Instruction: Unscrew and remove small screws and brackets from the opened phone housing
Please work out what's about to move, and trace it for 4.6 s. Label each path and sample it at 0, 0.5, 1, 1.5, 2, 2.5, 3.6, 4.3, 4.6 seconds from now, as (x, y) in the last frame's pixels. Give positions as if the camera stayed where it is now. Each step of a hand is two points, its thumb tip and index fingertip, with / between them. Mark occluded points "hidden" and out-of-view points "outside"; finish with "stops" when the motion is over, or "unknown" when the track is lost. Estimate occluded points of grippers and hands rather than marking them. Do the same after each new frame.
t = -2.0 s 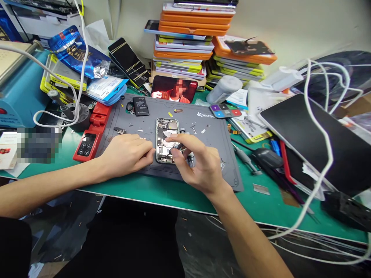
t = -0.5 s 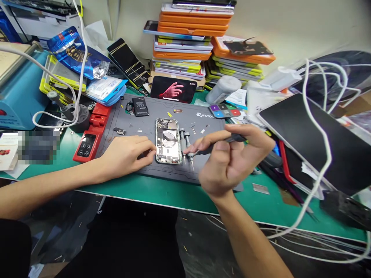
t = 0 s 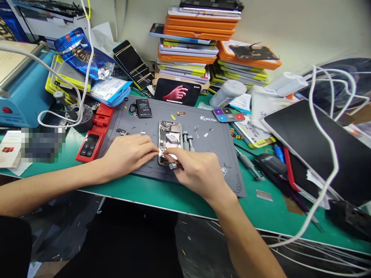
grey precision screwdriver: (172, 163) (170, 163) (170, 161) (175, 164) (178, 155) (164, 151) (216, 169) (216, 168) (222, 166)
small dark metal bracket: hidden hidden hidden hidden hidden (149, 154) (148, 154) (129, 139) (129, 139)
left hand: (158, 153)/(154, 152) (157, 155)/(154, 154) (158, 155)/(153, 154) (155, 148)/(153, 148) (144, 126)/(142, 128) (149, 146)/(150, 146) (151, 157)/(146, 152) (131, 135)/(127, 135) (132, 143)/(129, 140)
right hand: (176, 155)/(168, 156) (179, 162)/(167, 156) (178, 162)/(166, 153) (178, 160)/(168, 160) (170, 156)/(166, 157) (165, 153)/(155, 152) (206, 156)/(200, 153) (206, 156)/(201, 152) (212, 154)/(208, 148)

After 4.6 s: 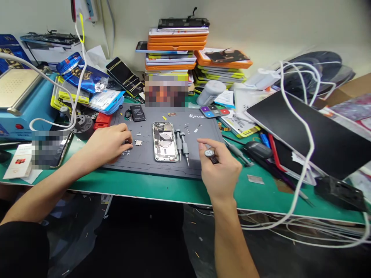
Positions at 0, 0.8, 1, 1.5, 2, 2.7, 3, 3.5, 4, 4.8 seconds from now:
grey precision screwdriver: (211, 156) (228, 139) (222, 136) (219, 138) (212, 146) (210, 145) (211, 144) (217, 144) (208, 144) (206, 145)
left hand: (131, 145)/(128, 143) (158, 156)/(153, 155) (160, 155)/(154, 154) (157, 157)/(152, 157) (156, 160)/(148, 164) (156, 161)/(148, 166) (154, 159)/(148, 164) (157, 164)/(149, 168) (157, 161)/(151, 163) (131, 126)/(128, 126)
right hand: (201, 146)/(198, 142) (222, 144)/(242, 120) (217, 142)/(231, 124) (212, 146)/(234, 125) (213, 148)/(237, 128) (208, 147)/(227, 126) (210, 146)/(221, 128) (210, 146)/(232, 126) (203, 148)/(219, 127) (202, 149)/(210, 131)

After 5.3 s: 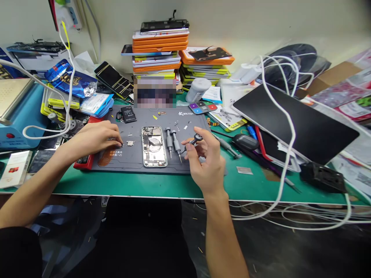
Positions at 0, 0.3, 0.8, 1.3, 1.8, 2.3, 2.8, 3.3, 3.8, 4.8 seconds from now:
grey precision screwdriver: (192, 143) (192, 142) (193, 142) (205, 149) (207, 148) (207, 147) (206, 148) (206, 146) (206, 149) (210, 151)
small dark metal bracket: (120, 146) hidden hidden hidden hidden hidden (145, 154) (148, 161) (147, 162) hidden
left hand: (122, 143)/(120, 145) (123, 142)/(120, 144) (134, 153)/(132, 154) (130, 156)/(136, 153) (116, 147)/(118, 142) (120, 149)/(119, 147) (145, 156)/(143, 154) (151, 162)/(147, 160) (144, 173)/(149, 166) (149, 163)/(149, 160)
right hand: (188, 147)/(193, 130) (189, 147)/(193, 130) (188, 148)/(193, 131) (203, 150)/(215, 135) (202, 151)/(214, 135) (203, 151)/(214, 135) (202, 151)/(214, 134) (200, 152)/(213, 134) (200, 153)/(220, 134) (205, 152)/(225, 135)

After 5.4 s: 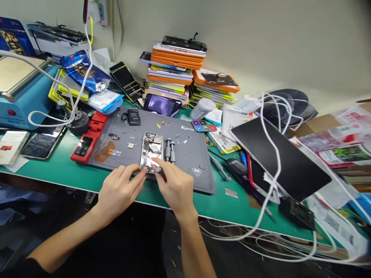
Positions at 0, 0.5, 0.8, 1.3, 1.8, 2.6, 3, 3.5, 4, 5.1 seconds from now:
grey precision screwdriver: (158, 169) (151, 173) (151, 173) (149, 174) (150, 177) (149, 176) (149, 176) (149, 175) (154, 174) (153, 175)
right hand: (157, 168)/(153, 161) (155, 171)/(147, 166) stops

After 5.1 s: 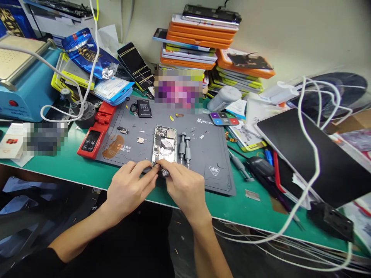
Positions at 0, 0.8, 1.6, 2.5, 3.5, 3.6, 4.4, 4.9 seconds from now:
grey precision screwdriver: (164, 172) (164, 174) (162, 176) (209, 163) (193, 163) (192, 164) (181, 164) (183, 164)
right hand: (171, 168)/(159, 163) (171, 168)/(160, 162) (167, 168)/(159, 162) (195, 164)/(221, 152) (183, 162)/(205, 147) (190, 162)/(207, 148) (181, 160)/(193, 147) (184, 162)/(196, 148)

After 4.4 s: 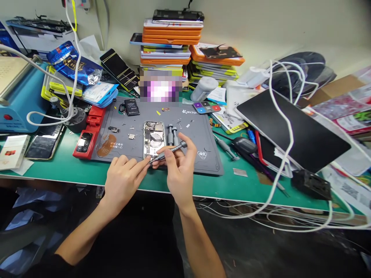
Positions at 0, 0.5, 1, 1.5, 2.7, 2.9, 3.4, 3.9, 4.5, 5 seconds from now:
grey precision screwdriver: (168, 152) (169, 152) (169, 152) (168, 152) (167, 153) (167, 153) (165, 154) (191, 152) (166, 145) (169, 144)
right hand: (167, 149)/(177, 136) (170, 149)/(180, 136) (168, 150)/(178, 137) (166, 151)/(176, 137) (162, 154)/(172, 140) (162, 154)/(172, 140) (160, 157)/(169, 142) (180, 153)/(207, 137) (158, 150)/(169, 134) (162, 150)/(173, 134)

